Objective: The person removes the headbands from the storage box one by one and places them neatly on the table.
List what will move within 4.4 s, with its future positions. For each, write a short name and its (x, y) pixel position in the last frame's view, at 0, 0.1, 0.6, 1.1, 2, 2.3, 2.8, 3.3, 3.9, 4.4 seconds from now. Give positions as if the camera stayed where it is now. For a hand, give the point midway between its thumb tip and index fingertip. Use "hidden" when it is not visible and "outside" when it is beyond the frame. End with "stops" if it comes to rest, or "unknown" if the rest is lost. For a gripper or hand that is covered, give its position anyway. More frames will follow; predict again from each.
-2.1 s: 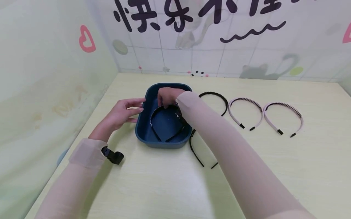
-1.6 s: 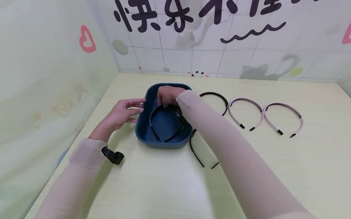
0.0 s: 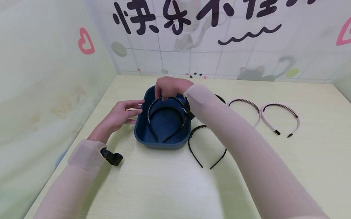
black toothed headband with silvery side markings: (167, 117) (167, 117) (170, 115) (176, 114) (196, 118) (204, 121) (221, 125) (233, 130) (247, 140) (252, 147)
right hand: (155, 99) (155, 99) (156, 95) (161, 94) (179, 100) (186, 102) (203, 106) (215, 111) (225, 121) (230, 128)

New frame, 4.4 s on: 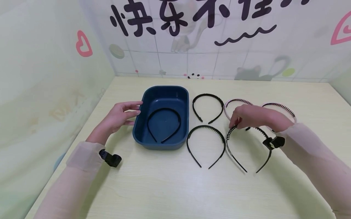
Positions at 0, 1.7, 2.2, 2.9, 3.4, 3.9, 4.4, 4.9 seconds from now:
right hand: (227, 128) (226, 134) (226, 134) (227, 134) (226, 132) (221, 128) (213, 123) (202, 119)

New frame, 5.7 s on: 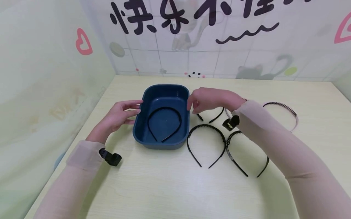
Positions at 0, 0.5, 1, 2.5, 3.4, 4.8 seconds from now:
right hand: (185, 113) (174, 108) (164, 106) (152, 105) (153, 109) (155, 107)

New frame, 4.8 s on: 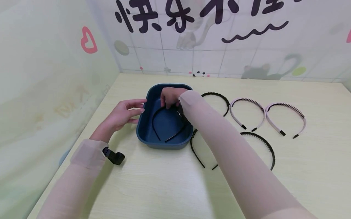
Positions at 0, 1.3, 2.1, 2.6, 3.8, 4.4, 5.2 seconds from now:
plain black toothed headband: (169, 123) (169, 118) (172, 113) (175, 113) (201, 116) (222, 119) (252, 126)
right hand: (159, 107) (158, 98) (161, 92) (164, 92) (185, 95) (207, 99) (235, 106)

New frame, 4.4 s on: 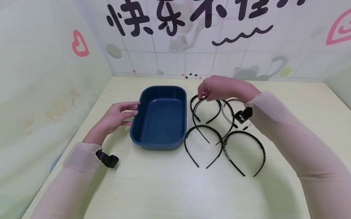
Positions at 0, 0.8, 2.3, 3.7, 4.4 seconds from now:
plain black toothed headband: (213, 119) (242, 125) (278, 138) (289, 154) (287, 156)
right hand: (198, 100) (226, 106) (261, 119) (270, 134) (268, 136)

